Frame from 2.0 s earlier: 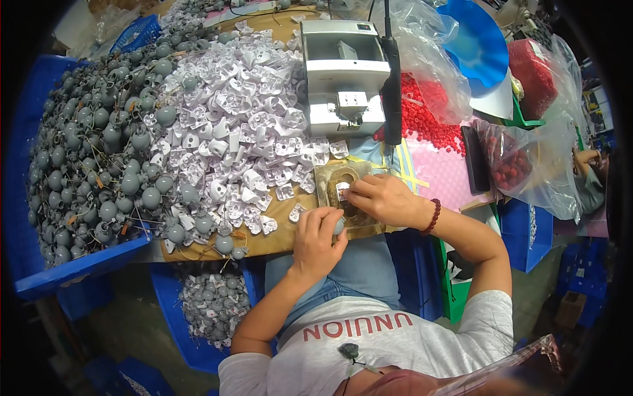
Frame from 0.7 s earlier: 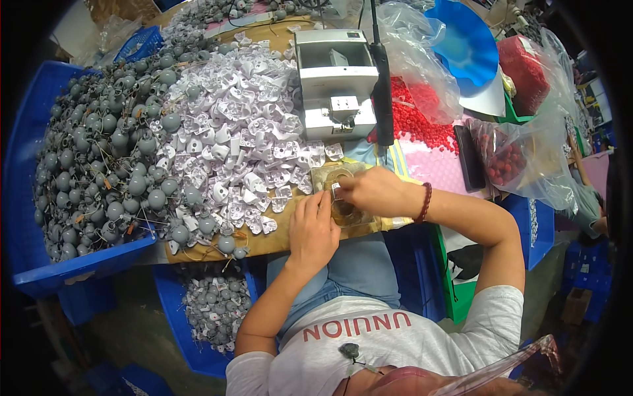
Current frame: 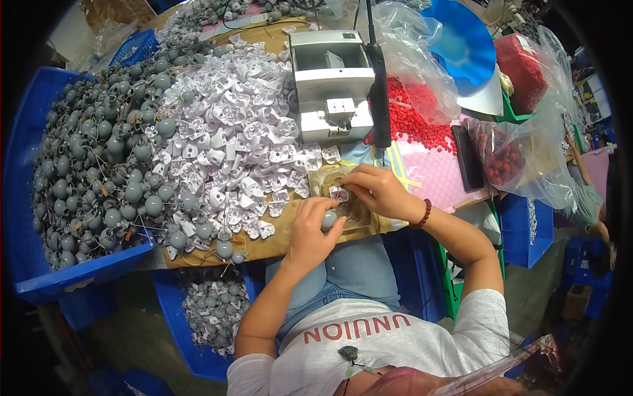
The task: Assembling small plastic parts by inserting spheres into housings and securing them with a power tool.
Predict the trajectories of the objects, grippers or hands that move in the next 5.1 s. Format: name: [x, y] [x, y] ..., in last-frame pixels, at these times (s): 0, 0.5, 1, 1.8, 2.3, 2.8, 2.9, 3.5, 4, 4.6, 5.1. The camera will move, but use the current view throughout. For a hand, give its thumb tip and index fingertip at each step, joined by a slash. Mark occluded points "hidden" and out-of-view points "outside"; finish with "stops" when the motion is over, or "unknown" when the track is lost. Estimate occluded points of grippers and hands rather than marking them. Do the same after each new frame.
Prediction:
black electric screwdriver: [378, 96] [378, 96] [378, 96] [378, 96] [378, 96] [378, 96] [378, 96] [442, 82] [355, 47] [384, 123] [386, 146]
gray plastic sphere with string: [328, 220] [310, 195] [339, 188] [381, 177] [344, 186] [344, 182] [344, 183] [341, 186] [342, 185] hidden hidden
left hand: [338, 219]/[334, 204] [318, 192]/[315, 183] [325, 213]/[329, 195] [332, 216]/[337, 196] [330, 217]/[336, 199] [338, 203]/[336, 184] [338, 204]/[336, 184] stops
right hand: [350, 192]/[341, 185] [353, 205]/[340, 195] [354, 215]/[350, 206] [375, 180]/[376, 168] [345, 197]/[342, 176] [344, 190]/[341, 165] [354, 163]/[357, 136] [381, 96]/[408, 59] [324, 59]/[335, 48] [334, 160]/[344, 138] [337, 181]/[344, 132]

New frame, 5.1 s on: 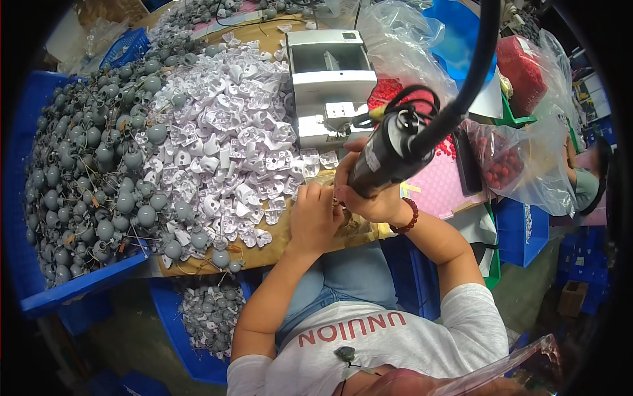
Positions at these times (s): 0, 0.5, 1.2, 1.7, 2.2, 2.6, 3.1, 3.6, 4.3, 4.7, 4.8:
black electric screwdriver: [388, 153] [378, 173] [378, 103] stops
gray plastic sphere with string: hidden hidden [340, 197] [338, 197] [338, 194] [242, 303] hidden hidden hidden hidden hidden
white plastic housing: [263, 238] [263, 238] [263, 238] [263, 238] [263, 238] [263, 238] [266, 232] [341, 209] [336, 199] stops
left hand: [335, 209]/[331, 196] [336, 209]/[330, 194] [337, 212]/[332, 195] [337, 211]/[333, 194] [338, 209]/[333, 192] [249, 303]/[246, 286] [264, 243]/[263, 234] [332, 221]/[333, 210] [292, 262]/[289, 245] [239, 267]/[221, 255] [235, 262]/[216, 249]
right hand: [337, 191]/[345, 140] [332, 203]/[337, 169] [369, 161]/[374, 138] [338, 169]/[340, 170] [339, 158]/[340, 160] [392, 161]/[389, 158] [409, 142]/[410, 137] [406, 147]/[406, 141] [344, 206]/[343, 201] stops

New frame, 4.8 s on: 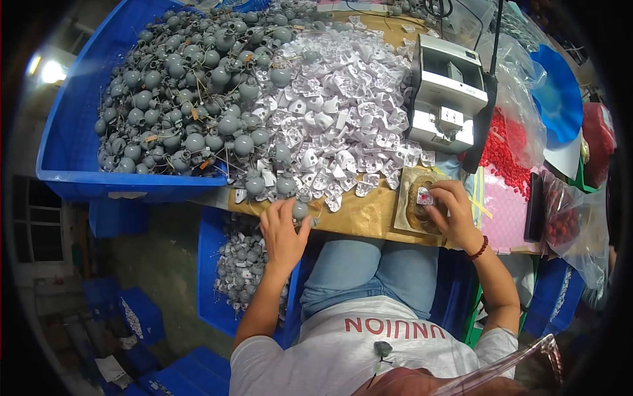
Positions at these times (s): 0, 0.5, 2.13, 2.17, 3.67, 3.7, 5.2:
black electric screwdriver: [482, 124] [482, 124] [482, 124] [482, 124] [482, 124] [482, 124] [508, 79]
gray plastic sphere with string: [300, 210] [288, 212] [402, 230] [403, 229] [431, 192] stops
left hand: [306, 220]/[294, 201] [294, 217]/[285, 203] [411, 237]/[412, 212] [412, 236]/[413, 212] [411, 215]/[418, 201] [411, 215]/[418, 201] [419, 205]/[422, 188]
right hand: [427, 208]/[430, 197] [322, 215]/[321, 209] [424, 216]/[424, 205] [425, 215]/[423, 204] [429, 204]/[428, 183] [427, 203]/[427, 182] [466, 77]/[486, 65]

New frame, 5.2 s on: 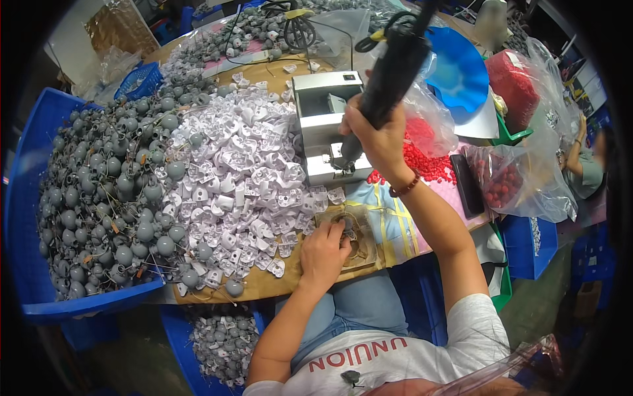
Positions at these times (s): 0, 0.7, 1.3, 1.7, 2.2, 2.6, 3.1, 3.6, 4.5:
black electric screwdriver: [384, 94] [378, 171] [388, 207] [372, 209] [362, 212] [351, 209] [346, 206] [401, 132] [381, 140]
right hand: [342, 109]/[361, 87] [343, 204]/[350, 172] [339, 232]/[342, 222] [333, 236]/[341, 207] [331, 235]/[340, 200] [327, 233]/[336, 196] [326, 230]/[337, 190] [380, 147]/[395, 131] [344, 214]/[342, 206]

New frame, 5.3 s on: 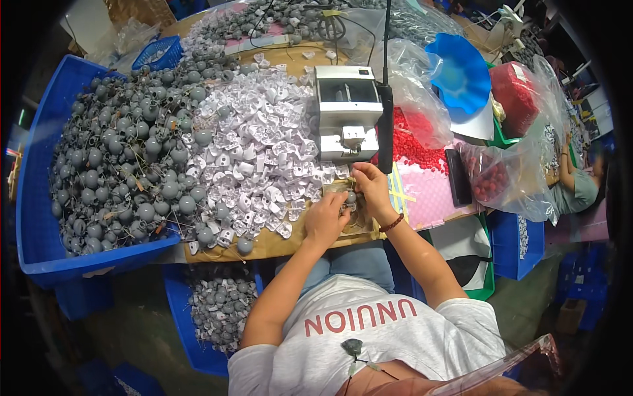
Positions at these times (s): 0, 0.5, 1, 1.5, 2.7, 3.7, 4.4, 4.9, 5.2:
gray plastic sphere with string: [349, 198] [316, 260] hidden hidden hidden hidden hidden hidden hidden
gray plastic sphere with string: [222, 212] [222, 212] [222, 212] [222, 212] [226, 209] [228, 195] [326, 237] hidden hidden
white plastic housing: [284, 230] [284, 230] [278, 227] [332, 223] [346, 202] stops
left hand: [347, 211]/[345, 196] [307, 269]/[306, 253] [284, 241]/[284, 230] [329, 231]/[330, 217] [234, 214]/[220, 201] [242, 190]/[237, 182] [337, 238]/[335, 235] [335, 243]/[338, 239] [340, 243]/[343, 239]
right hand: [354, 172]/[352, 166] [384, 175]/[379, 172] [410, 167]/[407, 161] [414, 168]/[411, 162] [365, 204]/[362, 191] [325, 201]/[316, 183] [360, 229]/[347, 222] [356, 211]/[347, 205] [353, 210]/[344, 204]

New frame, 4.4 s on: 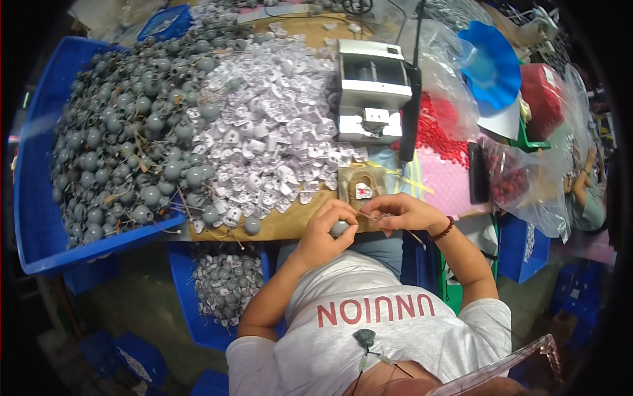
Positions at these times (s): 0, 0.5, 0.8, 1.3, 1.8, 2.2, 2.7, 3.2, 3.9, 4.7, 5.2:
black electric screwdriver: [410, 114] [410, 114] [410, 114] [410, 114] [410, 114] [410, 114] [410, 114] [410, 114] [444, 90] [403, 142] [402, 165]
gray plastic sphere with string: [339, 229] hidden hidden hidden hidden [392, 184] [366, 184] [372, 183] hidden hidden hidden
left hand: [351, 229]/[349, 226] [348, 231]/[351, 227] [352, 231]/[355, 227] [347, 222]/[351, 207] [356, 211]/[360, 193] [356, 212]/[360, 194] [355, 211]/[360, 196] [361, 201]/[364, 182] [358, 199]/[361, 181] [361, 198]/[356, 186] [358, 198]/[358, 186]
right hand: [375, 221]/[362, 211] [372, 199]/[363, 193] [369, 197]/[360, 191] [375, 208]/[362, 196] [379, 202]/[376, 192] [388, 196]/[386, 179] [365, 194]/[374, 184] [370, 187]/[376, 169] [400, 98]/[418, 71] [368, 161]/[375, 150] [368, 179]/[379, 170]

